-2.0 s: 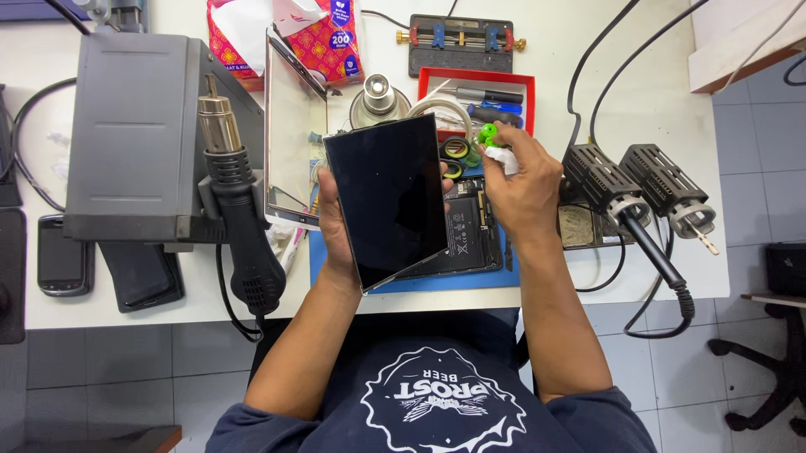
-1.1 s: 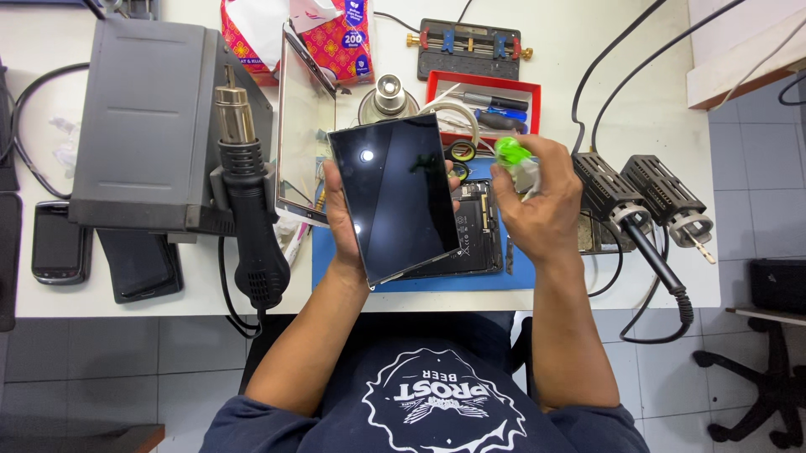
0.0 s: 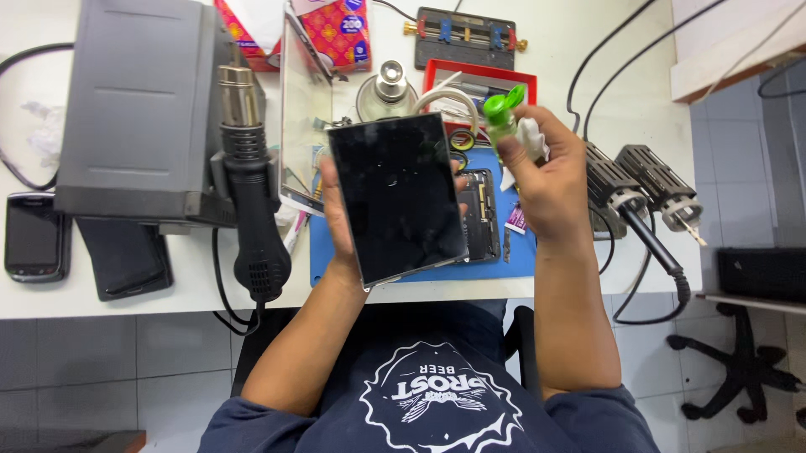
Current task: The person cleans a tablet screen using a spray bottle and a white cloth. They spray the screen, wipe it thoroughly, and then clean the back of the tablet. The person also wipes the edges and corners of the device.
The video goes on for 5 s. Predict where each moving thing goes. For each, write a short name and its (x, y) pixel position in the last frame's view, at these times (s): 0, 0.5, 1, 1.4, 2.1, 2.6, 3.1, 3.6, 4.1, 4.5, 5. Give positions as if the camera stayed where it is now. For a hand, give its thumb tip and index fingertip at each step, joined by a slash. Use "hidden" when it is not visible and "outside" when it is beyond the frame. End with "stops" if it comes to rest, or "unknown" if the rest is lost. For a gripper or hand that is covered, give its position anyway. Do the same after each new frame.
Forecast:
black tablet screen panel: (397, 199) (395, 194) (398, 190) (397, 184) (400, 188) (396, 183) (394, 187) (406, 195) (410, 198) (409, 200) (415, 207)
small bottle with green flip cap: (504, 128) (499, 137) (493, 142) (498, 146) stops
white wiping cloth: (529, 142) (518, 150) (510, 158) (532, 162) (490, 172) (427, 183) (396, 198) (406, 163) (384, 207) (387, 204) (381, 180)
left hand: (339, 169)/(393, 152) (331, 162)/(397, 137) (334, 163)/(388, 140) (328, 152)/(416, 129) (319, 155)/(391, 120) (322, 159)/(377, 121) (324, 148)/(388, 145) (329, 159)/(388, 139) (339, 156)/(393, 155) (338, 158)/(388, 157) (350, 161)/(381, 153)
right hand: (496, 134)/(496, 116) (494, 139)/(495, 120) (484, 153)/(492, 139) (516, 185)/(539, 132) (490, 160)/(475, 134) (422, 178)/(414, 171) (415, 214)/(381, 189) (416, 205)/(380, 174) (406, 223)/(371, 192) (403, 219)/(376, 184) (399, 215)/(365, 176)

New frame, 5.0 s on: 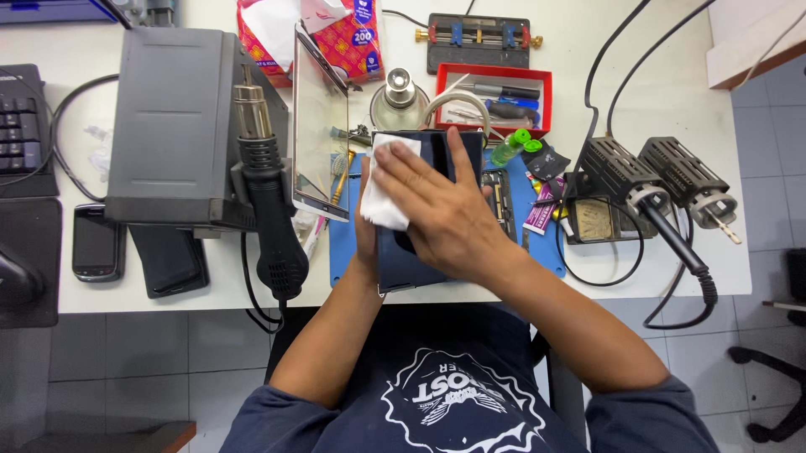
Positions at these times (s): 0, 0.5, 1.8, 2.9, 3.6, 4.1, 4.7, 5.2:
black tablet screen panel: (428, 209) (428, 209) (417, 210) (408, 157) (405, 126) (384, 121) (385, 122) (405, 135)
white wiping cloth: (388, 182) (379, 177) (435, 147) (410, 186) (399, 238) (426, 227) (445, 196) (443, 173)
left hand: (365, 167)/(393, 157) (393, 192)/(391, 169) (329, 172)/(394, 125) (331, 121)/(396, 79) (318, 89)/(387, 46) (291, 103)/(392, 38) (290, 109)/(355, 45) (313, 116)/(381, 64)
right hand: (407, 216)/(372, 179) (392, 207)/(367, 160) (440, 187)/(425, 140) (426, 227)/(398, 186) (413, 263)/(378, 224) (427, 244)/(426, 194) (433, 228)/(433, 178) (429, 215)/(431, 160)

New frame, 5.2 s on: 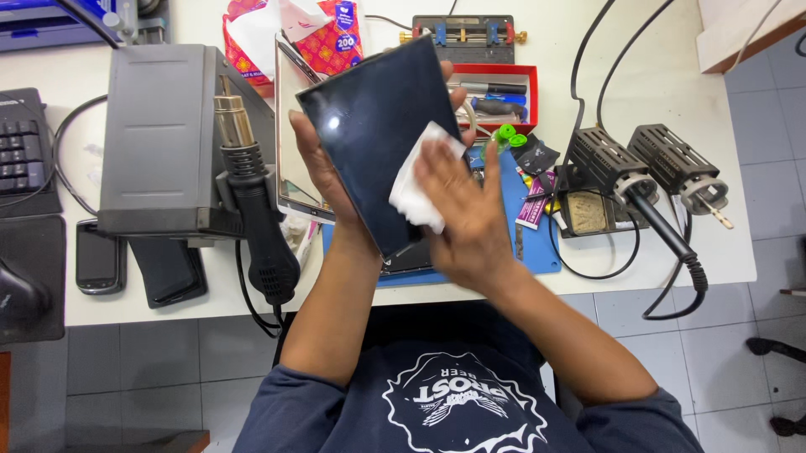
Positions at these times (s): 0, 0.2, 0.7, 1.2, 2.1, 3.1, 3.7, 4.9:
black tablet screen panel: (384, 141) (381, 139) (415, 167) (410, 173) (405, 187) (414, 197) (398, 206) (403, 197)
white wiping cloth: (424, 176) (412, 202) (382, 170) (382, 223) (397, 157) (398, 227) (454, 173) (456, 179)
left hand: (292, 127)/(355, 74) (292, 120)/(384, 53) (321, 131)/(404, 97) (341, 128)/(411, 104) (323, 149)/(374, 108) (337, 159)/(397, 143) (322, 170)/(373, 145) (338, 180)/(375, 148)
right hand: (414, 218)/(412, 164) (403, 239)/(393, 191) (383, 215)/(366, 163) (389, 236)/(361, 190) (392, 193)/(394, 142) (420, 242)/(395, 204) (469, 161)/(470, 140) (420, 189)/(446, 178)

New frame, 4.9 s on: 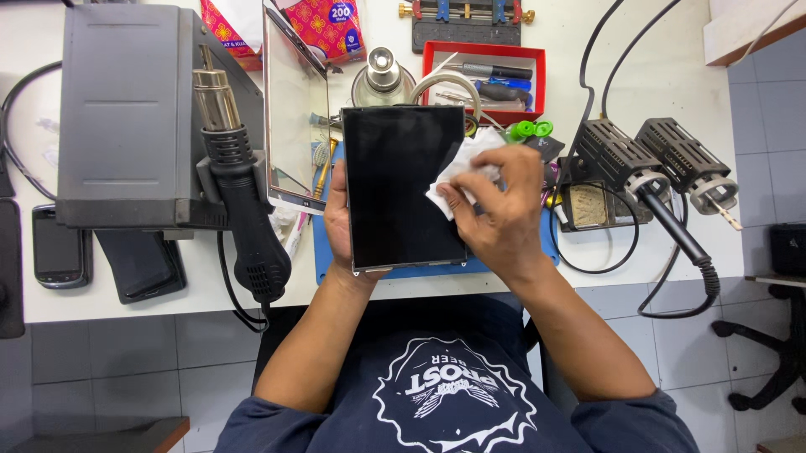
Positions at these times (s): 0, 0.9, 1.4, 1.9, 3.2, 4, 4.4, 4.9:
black tablet screen panel: (405, 189) (402, 183) (401, 181) (391, 173) (403, 180) (431, 189) (432, 204) (428, 196)
white wiping cloth: (465, 172) (432, 214) (417, 227) (430, 209) (386, 225) (440, 238) (423, 243) (420, 239)
left hand: (334, 167)/(377, 134) (331, 163)/(378, 136) (332, 160)/(383, 135) (324, 167)/(376, 129) (339, 171)/(387, 142) (415, 189)/(377, 148) (451, 219)/(386, 144) (467, 255)/(404, 142)
right hand: (426, 181)/(455, 171) (418, 237)/(416, 240) (417, 221)/(410, 230) (423, 218)/(420, 224) (395, 228)/(396, 227) (506, 190)/(466, 169) (511, 183)/(460, 178) (499, 192)/(451, 180)

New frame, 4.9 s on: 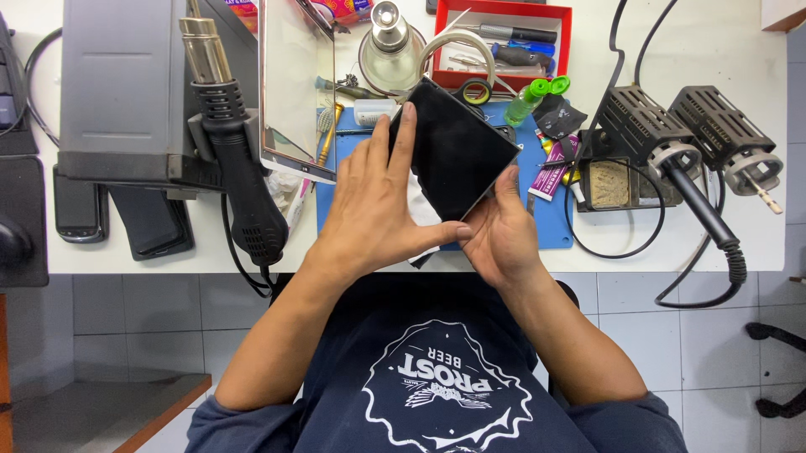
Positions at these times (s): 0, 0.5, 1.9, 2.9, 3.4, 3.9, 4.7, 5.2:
black tablet screen panel: (435, 170) (431, 174) (442, 189) stops
white wiping cloth: (422, 214) hidden hidden (416, 212) (416, 212) (429, 193) (421, 178) (434, 170)
left hand: (471, 233)/(409, 110) (455, 234)/(434, 115) (452, 245)/(470, 142) (406, 181)/(402, 142) (395, 184)/(399, 143) (379, 181)/(384, 139) (376, 191)/(381, 146) (374, 188)/(378, 137)
right hand: (512, 168)/(461, 154) (531, 179)/(492, 162) (518, 177)/(534, 143) (475, 117)/(486, 117) (470, 125)/(485, 111) (421, 210)/(422, 198) (421, 189)/(420, 188) (428, 183)/(428, 187)

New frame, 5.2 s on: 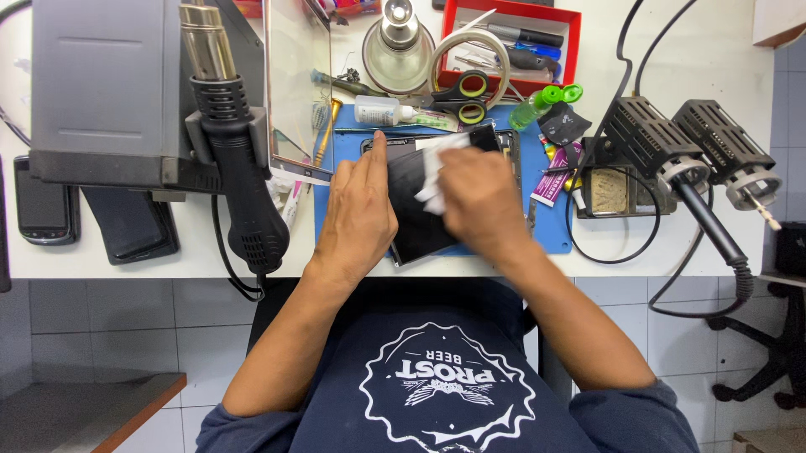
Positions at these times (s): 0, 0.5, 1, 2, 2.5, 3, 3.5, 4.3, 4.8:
white wiping cloth: (440, 172) (416, 193) (453, 172) (470, 163) (415, 198) (483, 169) (485, 155) (426, 223) (434, 185)
left hand: (376, 188)/(382, 136) (372, 183)/(374, 124) (372, 179)/(377, 120) (395, 186)/(403, 142) (390, 181)/(401, 136) (394, 185)/(406, 143) (394, 190)/(407, 149) (390, 186)/(401, 144) (387, 181)/(399, 138)
right hand: (434, 186)/(433, 189) (424, 207)/(422, 206) (438, 195)/(439, 195) (456, 175)/(457, 174) (420, 209)/(418, 202) (479, 180)/(482, 179) (478, 163)/(482, 162) (430, 232)/(430, 228) (430, 208)/(432, 205)

